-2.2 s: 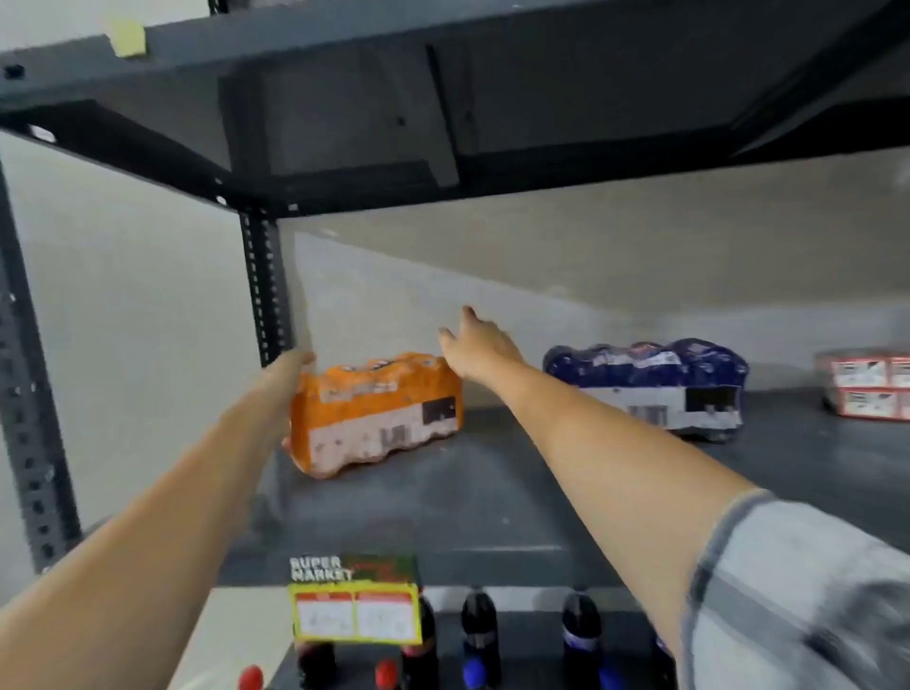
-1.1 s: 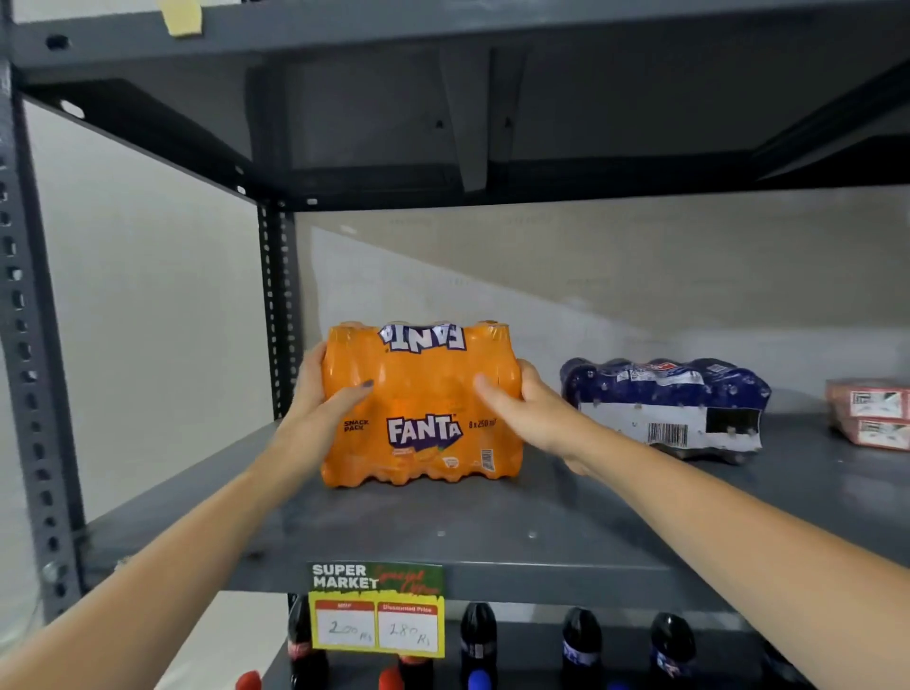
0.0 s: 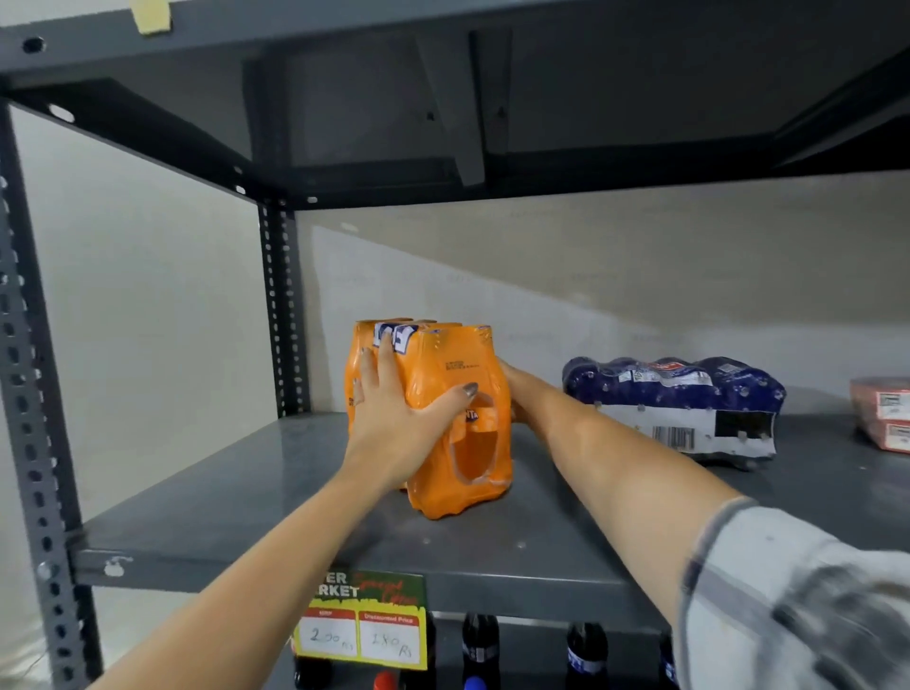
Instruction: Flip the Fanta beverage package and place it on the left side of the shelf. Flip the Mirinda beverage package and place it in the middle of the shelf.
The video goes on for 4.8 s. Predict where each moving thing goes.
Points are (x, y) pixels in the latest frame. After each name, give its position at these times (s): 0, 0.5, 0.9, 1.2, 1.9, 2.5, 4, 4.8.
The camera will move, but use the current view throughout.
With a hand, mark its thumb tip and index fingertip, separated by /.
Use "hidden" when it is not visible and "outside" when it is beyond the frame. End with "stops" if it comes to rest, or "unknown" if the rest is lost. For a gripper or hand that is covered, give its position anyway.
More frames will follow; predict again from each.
orange Fanta bottle multipack: (431, 413) (417, 401) (426, 393) (429, 394) (434, 422) (364, 430) stops
blue Thums Up bottle multipack: (675, 408) (675, 408) (675, 408) (675, 408) (675, 408) (675, 408) (761, 405) (770, 427)
left hand: (474, 384)/(386, 324) (361, 353)/(386, 377) (329, 340)/(341, 379) (380, 354)/(382, 358) (345, 371)/(370, 380) (696, 261)/(690, 222) (816, 383)/(674, 369) (901, 378)/(732, 330)
right hand: (457, 354)/(446, 378) (463, 331)/(473, 342) (481, 369)/(513, 366) (483, 419)/(512, 384) (488, 478)/(526, 416) (770, 342)/(783, 343) (848, 302)/(785, 345) (776, 330)/(792, 387)

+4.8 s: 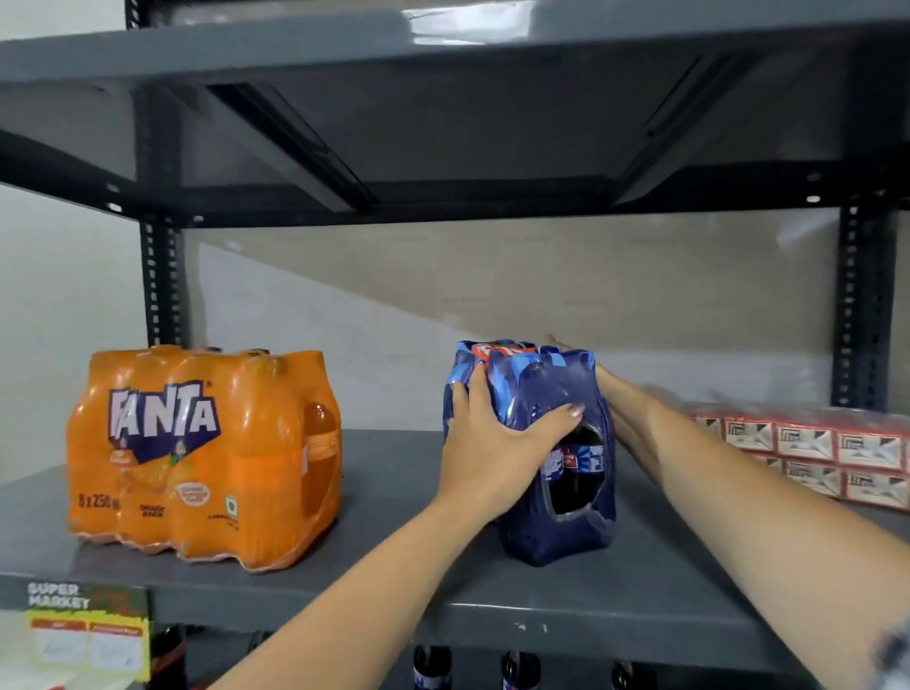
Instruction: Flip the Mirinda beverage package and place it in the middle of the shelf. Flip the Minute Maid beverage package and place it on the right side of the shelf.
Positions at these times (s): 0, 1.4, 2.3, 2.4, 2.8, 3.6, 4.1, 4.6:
blue Thums Up bottle multipack: (533, 448) (506, 440) (489, 458) stops
red Maaza juice carton multipack: (803, 454) (803, 454) (803, 454) (803, 454) (803, 454) (789, 433) (839, 463) (840, 472)
left hand: (589, 406)/(509, 357) (379, 382)/(416, 409) (520, 491)/(527, 409) (629, 524)/(684, 470) (832, 355)/(738, 337) (713, 432)/(635, 376) (860, 482)/(716, 405) (827, 395)/(701, 411)
right hand: (560, 357)/(546, 411) (543, 402)/(545, 394) (673, 376)/(668, 378) (743, 372)/(743, 354) (892, 419)/(897, 435) outside outside outside

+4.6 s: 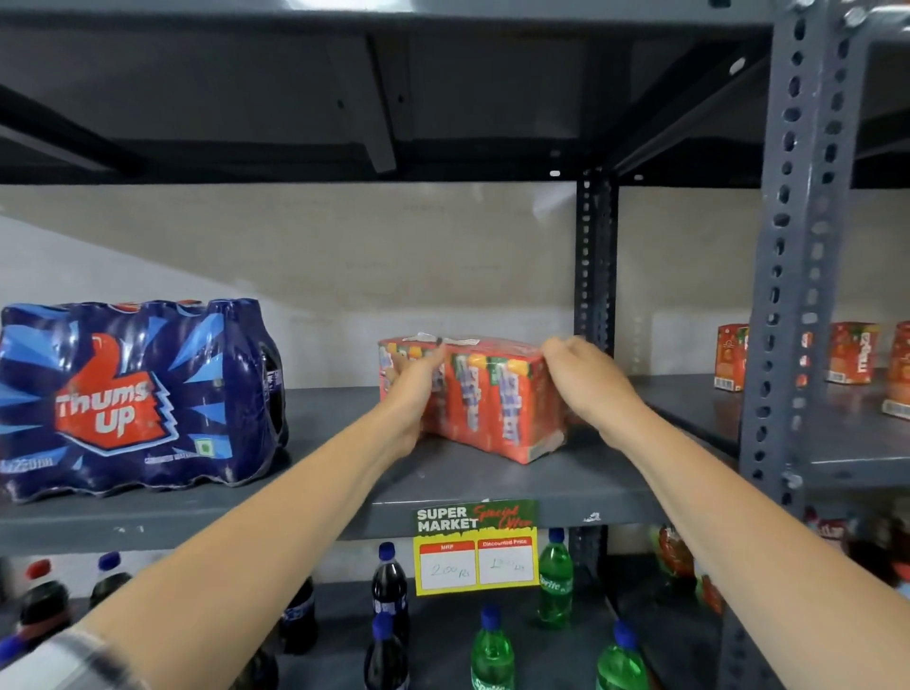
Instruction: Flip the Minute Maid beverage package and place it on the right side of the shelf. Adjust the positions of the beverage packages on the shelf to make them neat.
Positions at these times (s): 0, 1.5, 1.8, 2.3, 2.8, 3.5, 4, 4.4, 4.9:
blue Thums Up bottle multipack: (136, 397) (136, 397) (136, 397) (136, 397) (136, 397) (136, 397) (158, 395) (155, 395) (167, 395)
red Maaza juice carton multipack: (473, 396) (455, 385) (452, 388) (456, 398) (461, 413) (487, 411) stops
left hand: (446, 332)/(425, 357) (350, 364)/(380, 376) (322, 333)/(371, 364) (348, 337)/(379, 380) (329, 341)/(371, 392) outside (41, 414)/(56, 387) (29, 427)/(39, 369) outside
right hand: (546, 338)/(544, 374) (495, 338)/(529, 347) (502, 352)/(528, 347) (529, 341)/(519, 358) (544, 351)/(530, 371) (341, 357)/(320, 353) (207, 452)/(255, 396) (184, 456)/(257, 386) outside

